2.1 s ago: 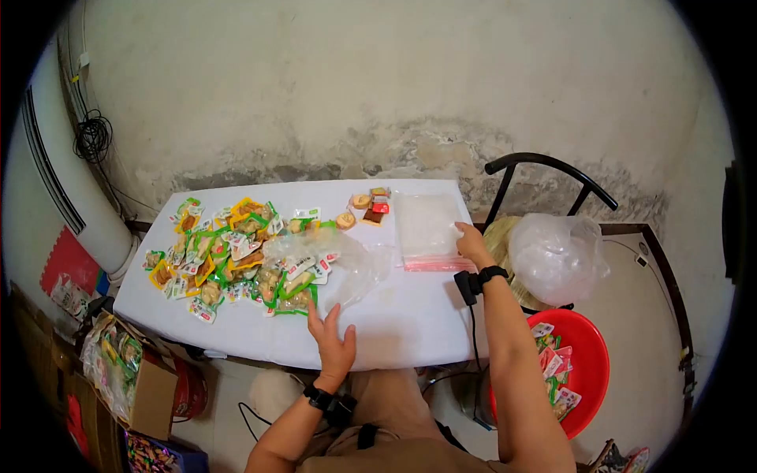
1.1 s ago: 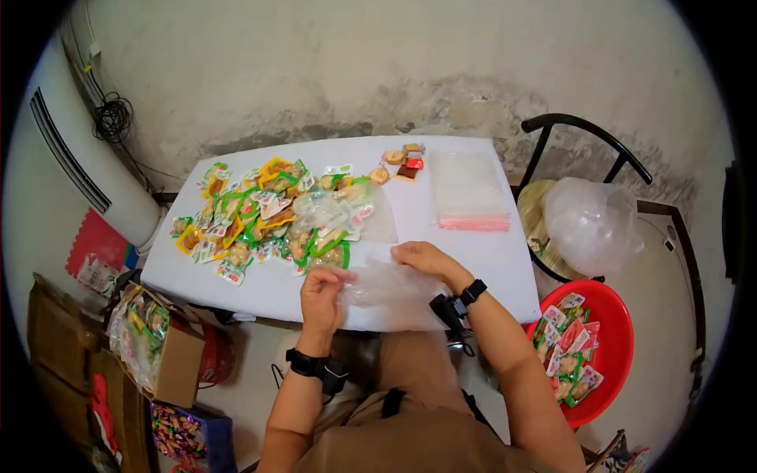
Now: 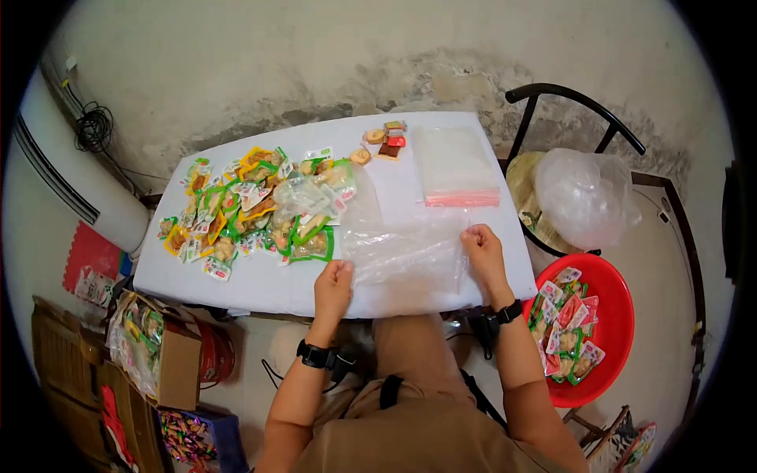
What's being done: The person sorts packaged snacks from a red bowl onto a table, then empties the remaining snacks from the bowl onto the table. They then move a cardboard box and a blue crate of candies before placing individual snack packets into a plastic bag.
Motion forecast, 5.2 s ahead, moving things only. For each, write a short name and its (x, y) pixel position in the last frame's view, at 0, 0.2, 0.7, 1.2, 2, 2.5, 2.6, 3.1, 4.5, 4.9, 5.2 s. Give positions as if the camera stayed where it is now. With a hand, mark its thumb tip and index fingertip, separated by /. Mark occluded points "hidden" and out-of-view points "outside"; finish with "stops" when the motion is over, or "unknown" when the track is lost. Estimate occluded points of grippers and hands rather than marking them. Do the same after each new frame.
clear plastic zip bag: (405, 260) (407, 266) (409, 271) (403, 265) (407, 253) (412, 243) (411, 247) (412, 264) (415, 262) (407, 276) (403, 206)
left hand: (348, 262)/(351, 266) (354, 273)/(357, 278) (356, 231)/(359, 235) (344, 221)/(350, 224) (353, 254)/(331, 235) (365, 263)/(353, 250) (367, 265)/(358, 253) (372, 279)/(365, 253) (368, 316)/(375, 285) (335, 274)/(343, 271) (327, 258)/(327, 249)
right hand: (464, 232)/(468, 231) (462, 225)/(463, 224) (455, 226)/(452, 227) (453, 228)/(449, 227) (470, 235)/(474, 217) (476, 228)/(481, 211) (470, 234)/(478, 213) (466, 251)/(477, 219) (449, 303)/(449, 260) (487, 271)/(481, 262) (481, 163)/(475, 168)

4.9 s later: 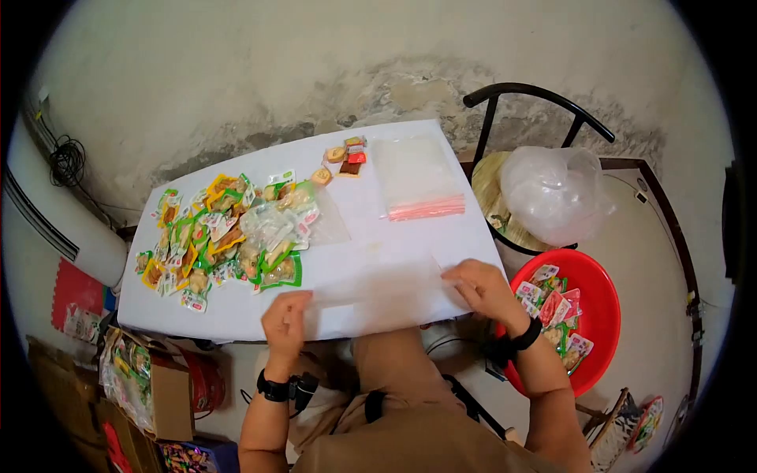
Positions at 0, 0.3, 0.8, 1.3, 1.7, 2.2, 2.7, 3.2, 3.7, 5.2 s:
clear plastic zip bag: (374, 296) (362, 226) (411, 166) (414, 173) stops
clear plastic zip bag: (296, 219) (296, 219) (296, 219) (296, 219) (296, 219) (281, 222) (321, 293) (348, 300) (353, 283) (379, 287)
left hand: (302, 300)/(309, 297) (295, 283)/(294, 274) (316, 292)/(311, 280) (318, 295)/(315, 282) (316, 295)/(312, 282) (313, 293)/(302, 274) (299, 276)/(313, 256) (291, 266)/(308, 260) (305, 239)/(311, 232) (323, 271)/(330, 273)
right hand: (454, 283)/(447, 275) (438, 175)/(432, 180) (453, 178)/(456, 174) (445, 182)/(462, 171) (450, 188)/(464, 170) (343, 228)/(338, 217) (355, 280)/(358, 257) (362, 244)/(365, 248) (409, 235)/(411, 237) (429, 232)/(423, 239)

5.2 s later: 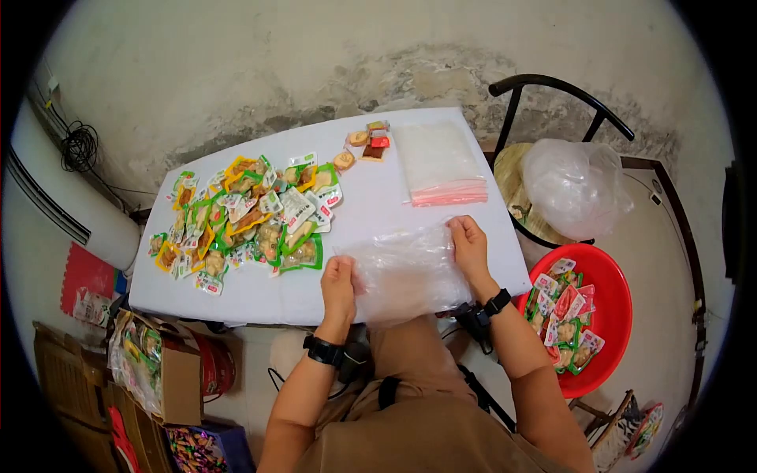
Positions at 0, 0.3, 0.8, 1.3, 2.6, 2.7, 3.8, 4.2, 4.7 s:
clear plastic zip bag: (405, 272) (409, 262) (406, 256) (411, 263) (413, 262) (415, 263) (409, 256) (408, 264) (394, 245)
left hand: (346, 254)/(352, 257) (350, 249)/(355, 253) (350, 254)/(352, 257) (401, 278)/(393, 248) (418, 281)/(412, 242) (417, 298)/(415, 259) (363, 262)/(382, 264) (365, 280)/(386, 284) (351, 261)/(371, 256)
right hand: (454, 219)/(447, 225) (466, 209)/(460, 217) (464, 252)/(466, 248) (466, 262)/(474, 244) (443, 288)/(447, 247) (446, 301)/(449, 261) (453, 249)/(450, 237) (426, 261)/(418, 241) (438, 250)/(424, 234)

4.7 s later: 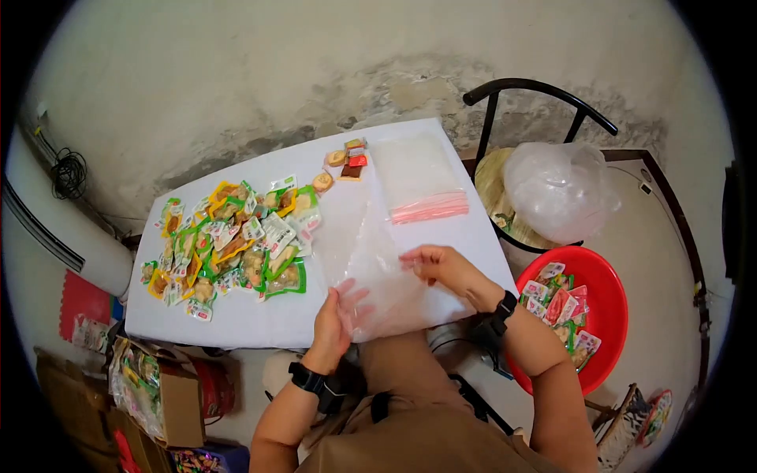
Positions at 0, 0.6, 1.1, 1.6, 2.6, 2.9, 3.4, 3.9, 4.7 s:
clear plastic zip bag: (373, 266) (407, 150) (416, 171) (414, 169) (410, 175) (421, 172) stops
left hand: (332, 284)/(352, 278) (390, 181)/(367, 166) (419, 185)/(407, 164) (434, 204)/(424, 179) (435, 202)/(428, 178) (434, 203)/(424, 179) (433, 201)/(424, 176) (432, 198)/(429, 172) (467, 329)/(476, 314)
right hand: (417, 268)/(402, 254) (452, 169)/(447, 157) (456, 183)/(451, 176) (418, 181)/(415, 160) (381, 165)/(379, 148) (393, 152)/(394, 134) (415, 155)/(420, 136) (442, 306)/(446, 266) (594, 365)/(610, 357)

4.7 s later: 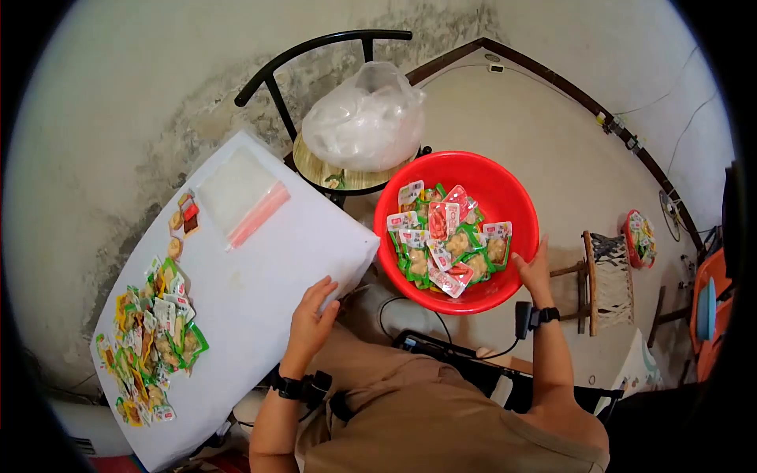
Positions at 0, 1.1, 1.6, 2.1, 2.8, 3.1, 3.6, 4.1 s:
red plastic bowl: (457, 232) (455, 233) (468, 234) (452, 183) (100, 263) (88, 280) (84, 300) (76, 322)
bunch of green and red snack packets: (447, 238) (450, 238) (455, 241) (424, 214) (92, 305) (85, 315) (84, 337) (92, 364)
left hand: (335, 300)/(334, 282) (382, 298)/(377, 280) (407, 269)/(412, 258) (345, 283)/(349, 260) (110, 351)/(112, 336) (105, 353)/(109, 342) (108, 363)/(111, 357) (110, 381)/(118, 373)
right hand: (514, 248)/(527, 231) (503, 243)/(510, 205) (534, 264)/(531, 261) (567, 229)/(556, 202) (94, 248)/(86, 234) (79, 264)/(69, 252) (73, 289)/(63, 275) (68, 301)/(57, 291)

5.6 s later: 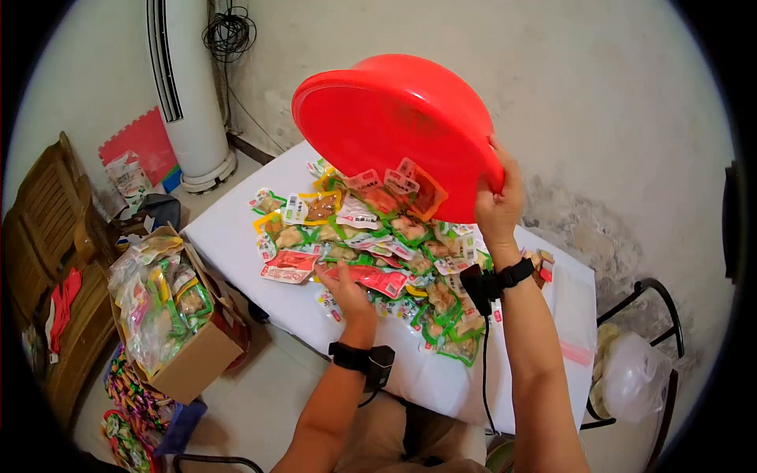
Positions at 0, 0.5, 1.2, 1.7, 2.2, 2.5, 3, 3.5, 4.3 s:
red plastic bowl: (399, 138) (430, 127) (475, 158) (474, 154) (508, 148) (548, 169) (590, 335) outside outside
bunch of green and red snack packets: (367, 236) (373, 243) (385, 244) (386, 244) (390, 245) (392, 256) stops
left hand: (337, 259)/(321, 257) (342, 267)/(320, 261) (342, 269)/(321, 261) (348, 270)/(324, 261) (349, 275)/(320, 265) (358, 281)/(329, 268) (434, 337)/(422, 306) (477, 385)/(469, 353) (405, 432)/(420, 412)
right hand: (488, 178)/(488, 145) (517, 180)/(522, 149) (521, 193)/(519, 166) (525, 192)/(526, 163) (562, 192)/(571, 164) (600, 220)/(611, 200) (621, 395)/(629, 379) outside outside

